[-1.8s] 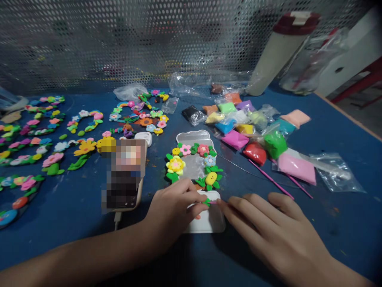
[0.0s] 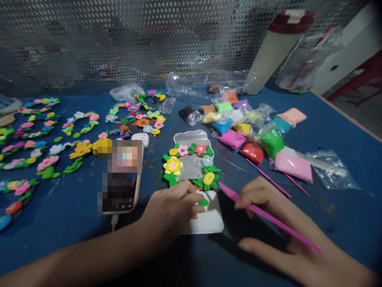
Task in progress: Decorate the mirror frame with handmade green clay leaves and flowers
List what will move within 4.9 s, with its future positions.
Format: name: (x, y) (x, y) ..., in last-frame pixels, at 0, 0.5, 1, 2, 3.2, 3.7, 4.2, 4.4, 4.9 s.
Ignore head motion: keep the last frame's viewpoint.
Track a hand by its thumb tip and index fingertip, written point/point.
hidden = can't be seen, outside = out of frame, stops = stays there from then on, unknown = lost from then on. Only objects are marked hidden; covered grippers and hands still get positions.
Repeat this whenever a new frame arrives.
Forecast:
pink plastic sculpting knife: (269, 218) (247, 210) (244, 228) (243, 226) (242, 233) (240, 236) (242, 232) (244, 234) (245, 233)
left hand: (197, 207)/(202, 202) (203, 207)/(203, 198) (204, 208)/(203, 198) (206, 211)/(203, 199) (202, 206)/(202, 200) stops
right hand: (244, 228)/(238, 213) (232, 207)/(220, 207) (228, 215)/(210, 211) (227, 216)/(209, 213) (230, 224)/(210, 223) (223, 225)/(207, 221) (227, 220)/(209, 218) (226, 221)/(209, 218) (228, 217)/(210, 216)

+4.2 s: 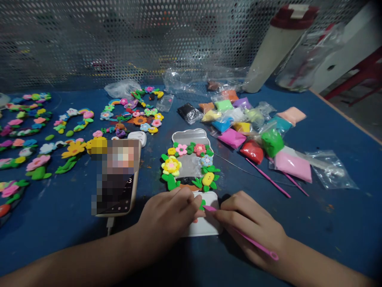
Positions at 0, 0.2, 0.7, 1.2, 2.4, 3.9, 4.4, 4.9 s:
pink plastic sculpting knife: (242, 234) (244, 237) (246, 236) (241, 242) (252, 215) stops
small green clay leaf: (202, 205) (202, 205) (202, 205) (203, 204) hidden (175, 144) stops
left hand: (202, 211)/(200, 202) (202, 210)/(198, 204) (202, 210)/(199, 202) (201, 211)/(201, 204) (202, 215)/(208, 211) (202, 225)/(201, 229) (204, 223)/(202, 227) (203, 223)/(202, 225)
right hand: (227, 222)/(208, 221) (226, 224)/(209, 221) (229, 220)/(210, 219) (219, 227)/(208, 222) (271, 211)/(244, 198) (182, 139)/(179, 142) stops

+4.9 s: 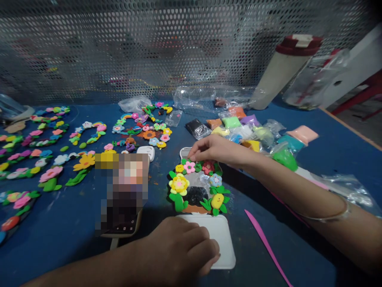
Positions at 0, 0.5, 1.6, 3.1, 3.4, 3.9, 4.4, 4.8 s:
small salmon-pink clay piece: (204, 255) (204, 255) (204, 255) (204, 255) (204, 255) (204, 255) (208, 250) (212, 246)
bag of green clay: (285, 159) (285, 159) (285, 159) (285, 159) (285, 159) (289, 162) (287, 168) (297, 183)
left hand: (216, 256)/(214, 259) (215, 254)/(213, 258) (202, 226)/(209, 232) (216, 226)/(205, 193) (218, 230)/(207, 192) (198, 232)/(205, 218) (218, 270)/(205, 269) (224, 274)/(219, 271)
right hand: (192, 160)/(190, 161) (190, 157)/(189, 160) (190, 161)/(188, 163) (211, 113)/(205, 122) (252, 133)/(249, 130) (272, 166)/(276, 148) (266, 168)/(281, 146) (272, 165)/(296, 138)

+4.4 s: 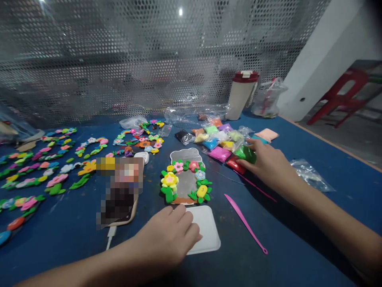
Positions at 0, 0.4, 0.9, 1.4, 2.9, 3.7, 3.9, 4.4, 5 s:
small salmon-pink clay piece: (192, 224) (195, 219) (198, 212) (194, 219) (196, 219) (203, 221) (203, 218) (202, 213) (203, 212)
left hand: (199, 234)/(189, 237) (200, 227)/(199, 232) (194, 212)/(203, 214) (205, 219)/(194, 223) (195, 215)/(197, 223) (201, 216)/(198, 232) (198, 217)/(200, 227) (198, 216)/(200, 220) (199, 215)/(199, 220)
right hand: (236, 159)/(245, 142) (236, 153)/(248, 132) (216, 205)/(205, 197) (218, 196)/(208, 190) (216, 197)/(208, 192) (208, 219)/(206, 226) (207, 212)/(208, 221) (206, 212)/(203, 208) (206, 212)/(204, 215)

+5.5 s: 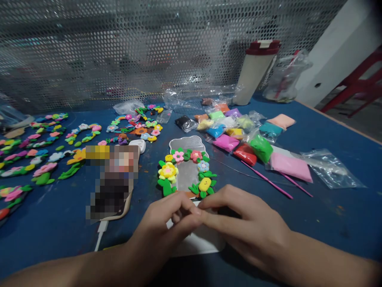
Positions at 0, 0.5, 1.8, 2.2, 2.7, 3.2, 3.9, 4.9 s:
small salmon-pink clay piece: (197, 210) hidden (196, 216) (195, 220) (198, 223) hidden hidden hidden
left hand: (202, 213)/(196, 226) (206, 242)/(216, 250) (197, 216)/(199, 217) (201, 223)/(197, 225) (207, 222)/(201, 227) (202, 218)/(199, 236) (201, 214)/(202, 236) (196, 211)/(198, 229)
right hand: (214, 226)/(192, 222) (240, 192)/(226, 192) (229, 194)/(217, 198) (227, 193)/(215, 197) (225, 194)/(211, 197) (223, 195)/(210, 199) stops

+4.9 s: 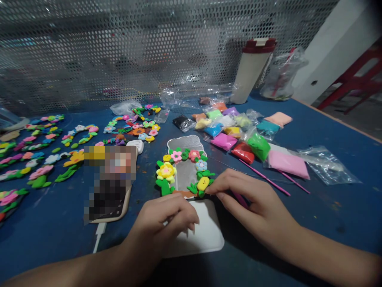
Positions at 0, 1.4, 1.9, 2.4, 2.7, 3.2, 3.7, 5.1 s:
pink plastic sculpting knife: (242, 200) (228, 203) (209, 219) (206, 214) (206, 217) (204, 213) (206, 214) (206, 217)
left hand: (194, 211)/(197, 229) (194, 222)/(199, 220) (198, 218)/(195, 219) (196, 211)/(199, 219) (202, 214)/(197, 217) (200, 212)/(198, 216) (198, 212)/(199, 219) (197, 212)/(200, 223)
right hand: (222, 193)/(208, 199) (242, 208)/(231, 212) (220, 220)/(211, 230) (224, 221)/(213, 227) (219, 227)/(210, 235) (219, 220)/(209, 226) (221, 222)/(212, 229) (218, 227)/(208, 230)

